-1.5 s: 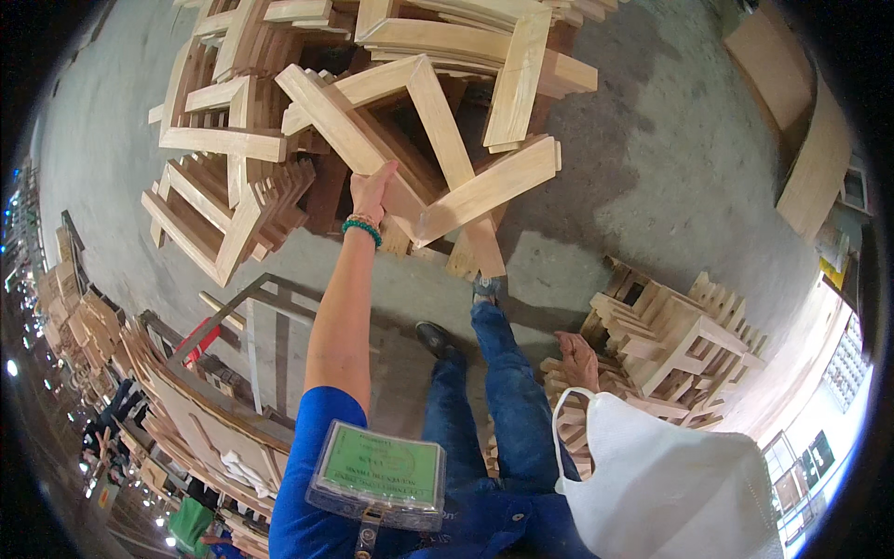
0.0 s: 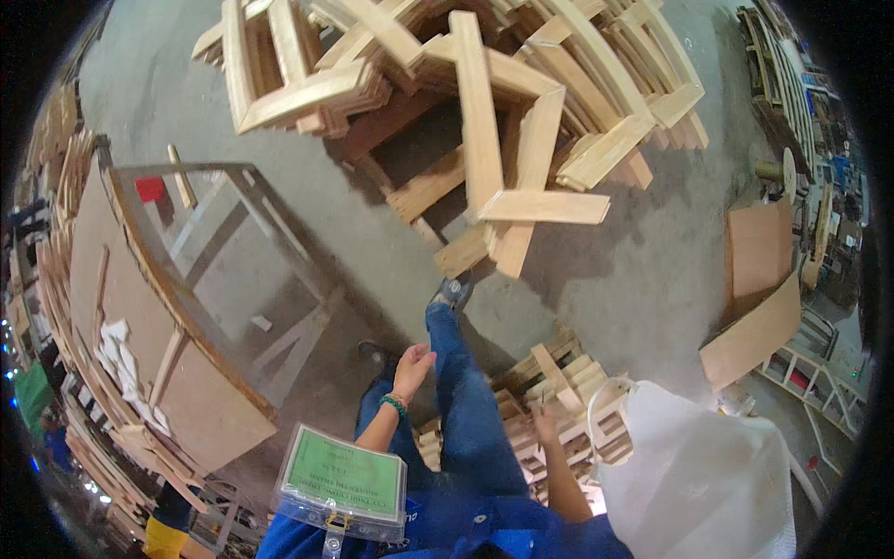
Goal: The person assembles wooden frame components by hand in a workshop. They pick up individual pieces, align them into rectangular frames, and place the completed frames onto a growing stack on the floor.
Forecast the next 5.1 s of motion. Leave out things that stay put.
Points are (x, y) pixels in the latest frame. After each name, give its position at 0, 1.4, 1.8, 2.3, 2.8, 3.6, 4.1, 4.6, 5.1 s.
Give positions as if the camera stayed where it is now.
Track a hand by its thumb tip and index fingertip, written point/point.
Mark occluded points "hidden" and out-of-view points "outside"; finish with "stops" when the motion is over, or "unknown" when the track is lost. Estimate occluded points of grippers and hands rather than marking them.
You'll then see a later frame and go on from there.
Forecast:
L-shaped wooden frame piece: hidden hidden (98, 462) (98, 462) (98, 462) (98, 462) (98, 462) (94, 459) outside
thin metal scraping knife: (541, 401) (502, 391) (489, 367) (278, 360) (189, 448) (130, 416) (128, 433) (126, 449) (125, 465)
left hand: (435, 351)/(429, 343) (360, 483)/(365, 476) (343, 506)/(353, 507) (317, 522)/(324, 517) (290, 532)/(293, 526) (152, 510)/(153, 505) (94, 451)/(95, 452) (94, 451)/(93, 447) unknown
right hand: (534, 400)/(528, 401) (496, 400)/(504, 402) (490, 385)/(493, 387) (285, 375)/(282, 363) (197, 458)/(200, 448) (137, 425)/(140, 418) (164, 434)/(167, 426) (194, 451)/(194, 441) (130, 472)/(130, 464)

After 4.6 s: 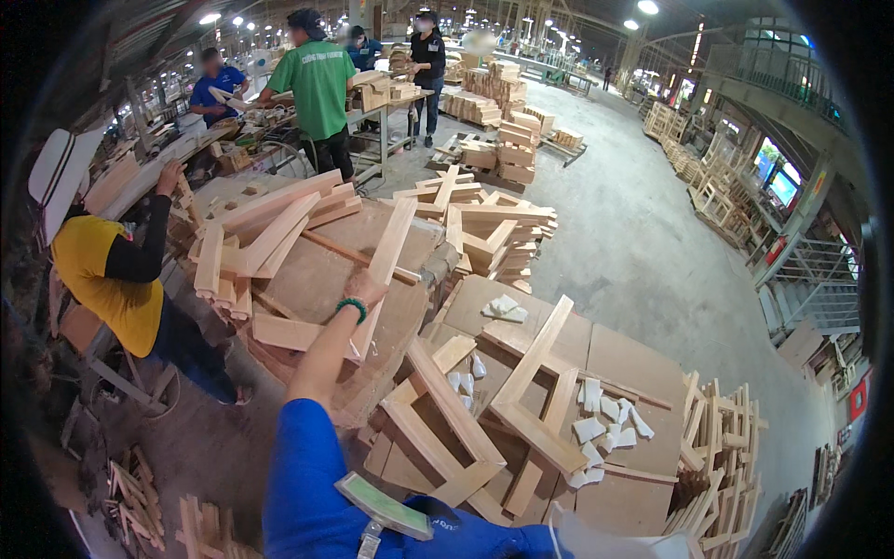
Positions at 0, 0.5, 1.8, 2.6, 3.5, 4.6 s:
L-shaped wooden frame piece: (377, 284) (339, 394) (584, 447) (550, 444) (566, 445) (591, 513)
thin metal scraping knife: (586, 451) (584, 453) (654, 476) (605, 472) (608, 471) (674, 530)
left hand: (385, 290)/(367, 275) (305, 294)/(326, 266) (511, 431)/(509, 397) (501, 423)/(503, 419) (515, 425)/(514, 416) (576, 520)/(610, 485)
right hand: (567, 517)/(566, 512) (587, 463)/(580, 459) (657, 494)/(660, 476) (614, 495)/(614, 482) (616, 500)/(619, 486) (678, 516)/(681, 502)

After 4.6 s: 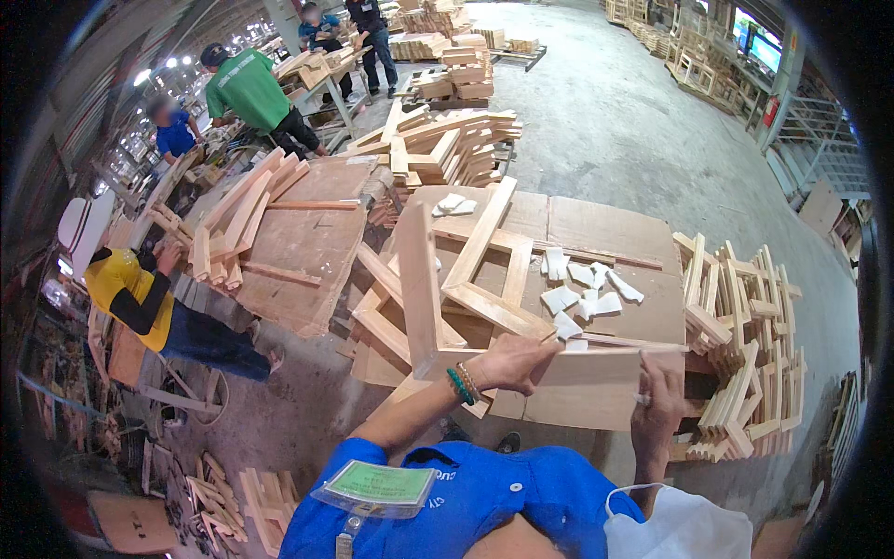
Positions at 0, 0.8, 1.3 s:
L-shaped wooden frame piece: (524, 372) (635, 313) (659, 306)
thin metal scraping knife: (643, 398) (661, 391) hidden
left hand: (527, 387)/(560, 345) (530, 411)/(549, 385) (461, 440)/(463, 416)
right hand: (643, 378)/(644, 358) (658, 387)/(649, 401) (667, 361)/(670, 367)

